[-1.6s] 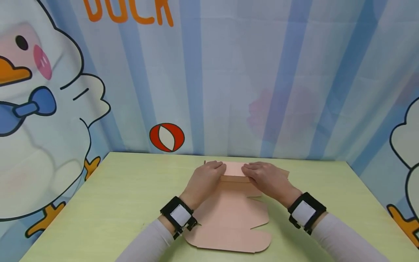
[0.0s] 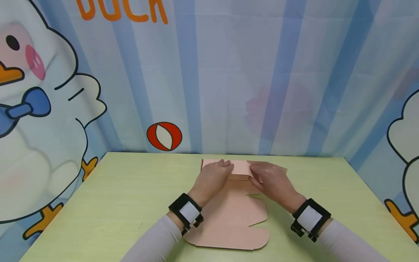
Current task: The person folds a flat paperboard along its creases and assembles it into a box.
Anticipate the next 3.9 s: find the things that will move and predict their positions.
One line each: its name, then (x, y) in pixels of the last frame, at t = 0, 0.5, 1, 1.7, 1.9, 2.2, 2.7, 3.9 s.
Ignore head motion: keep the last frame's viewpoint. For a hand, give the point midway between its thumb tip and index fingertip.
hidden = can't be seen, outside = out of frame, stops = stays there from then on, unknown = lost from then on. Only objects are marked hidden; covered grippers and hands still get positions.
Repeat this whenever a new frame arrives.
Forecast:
right hand: (249, 175) (242, 169) (239, 169) (238, 167) (238, 166) (238, 165) (239, 165) (245, 170)

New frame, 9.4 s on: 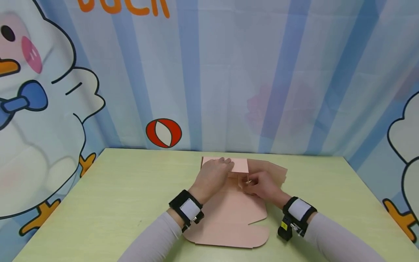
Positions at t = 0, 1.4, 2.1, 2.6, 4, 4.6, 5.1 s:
right hand: (241, 184) (259, 161) (265, 172) (266, 175) (254, 181) stops

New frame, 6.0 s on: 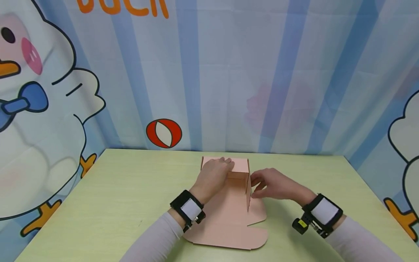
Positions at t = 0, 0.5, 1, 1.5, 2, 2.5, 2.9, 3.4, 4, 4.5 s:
right hand: (246, 186) (241, 176) (237, 172) (238, 171) (239, 168) (241, 167) (243, 167) stops

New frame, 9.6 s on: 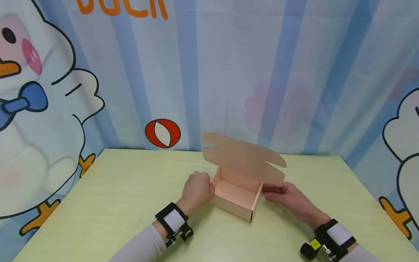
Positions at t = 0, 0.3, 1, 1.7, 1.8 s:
pink paperboard box: (240, 178) (240, 177) (236, 171) (232, 161) (231, 161)
left hand: (207, 183) (208, 183) (211, 183) (210, 174) (210, 174)
right hand: (259, 185) (256, 183) (252, 173) (247, 163) (247, 162)

